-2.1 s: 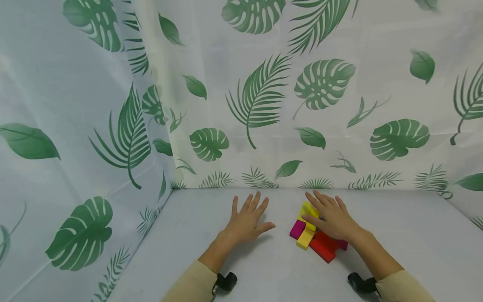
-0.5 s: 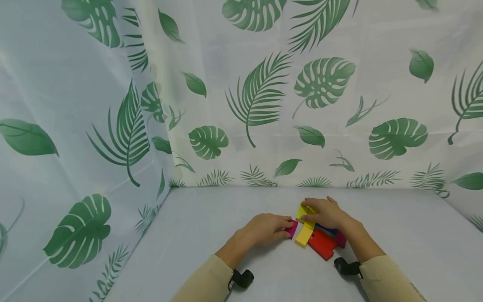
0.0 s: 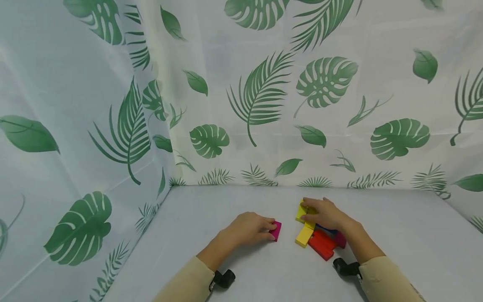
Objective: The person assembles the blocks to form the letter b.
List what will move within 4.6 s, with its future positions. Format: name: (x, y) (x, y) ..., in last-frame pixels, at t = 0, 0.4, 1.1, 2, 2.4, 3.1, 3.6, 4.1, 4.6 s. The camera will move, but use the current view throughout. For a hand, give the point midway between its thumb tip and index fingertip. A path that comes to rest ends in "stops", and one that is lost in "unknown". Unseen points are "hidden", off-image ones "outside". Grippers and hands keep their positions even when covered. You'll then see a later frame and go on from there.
magenta rectangular block: (275, 231) (265, 234) (264, 237) (264, 241) (262, 241) (261, 244) (261, 247) (262, 252) (263, 253)
lemon yellow rectangular block: (301, 212) (294, 213) (279, 216) (271, 218) (269, 218) (265, 222) (264, 222) (263, 227) (263, 229)
left hand: (284, 232) (274, 235) (273, 238) (271, 244) (270, 245) (269, 246) (270, 248) (271, 254) (272, 255)
right hand: (307, 211) (299, 212) (284, 215) (276, 216) (275, 217) (272, 221) (270, 224) (272, 227) (272, 228)

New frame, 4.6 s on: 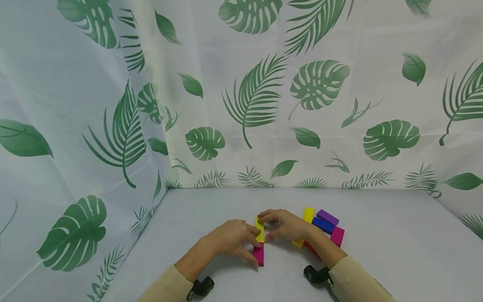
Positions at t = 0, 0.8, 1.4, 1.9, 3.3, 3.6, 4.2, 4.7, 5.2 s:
bright yellow rectangular block: (308, 216) (308, 216) (308, 216) (308, 216) (307, 218) (307, 219) (300, 215) (295, 213) (288, 212)
right hand: (268, 229) (268, 229) (285, 211) (300, 205) (313, 216) (313, 219) (308, 217) (303, 215) (295, 215)

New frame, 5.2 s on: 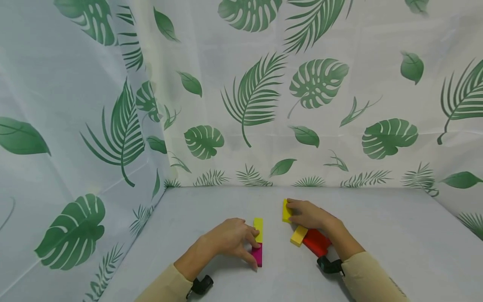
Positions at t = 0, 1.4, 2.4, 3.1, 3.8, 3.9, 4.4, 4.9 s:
bright yellow rectangular block: (287, 211) (273, 207) (268, 205) (260, 206) stops
right hand: (294, 213) (280, 209) (275, 206) (267, 207) stops

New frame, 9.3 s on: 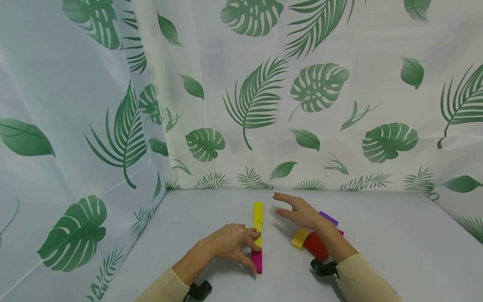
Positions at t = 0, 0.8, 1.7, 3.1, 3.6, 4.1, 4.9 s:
short golden yellow block: (300, 239) (300, 239) (299, 240) (285, 222) (278, 215) (276, 212) (271, 207)
right hand: (281, 203) (301, 203) (302, 229) (290, 221) (284, 216) (283, 214) (279, 210)

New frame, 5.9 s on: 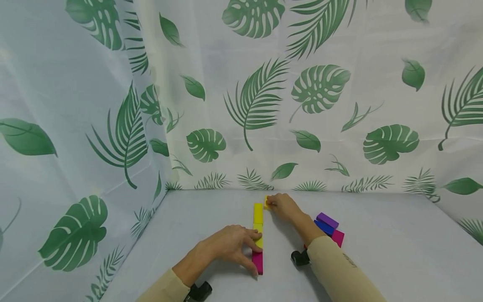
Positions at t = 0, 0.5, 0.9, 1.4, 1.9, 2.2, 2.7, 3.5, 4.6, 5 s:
short golden yellow block: (268, 203) (267, 200) (267, 199) (264, 199) (261, 197) stops
right hand: (276, 205) (275, 203) (275, 201) (272, 201) (270, 200) stops

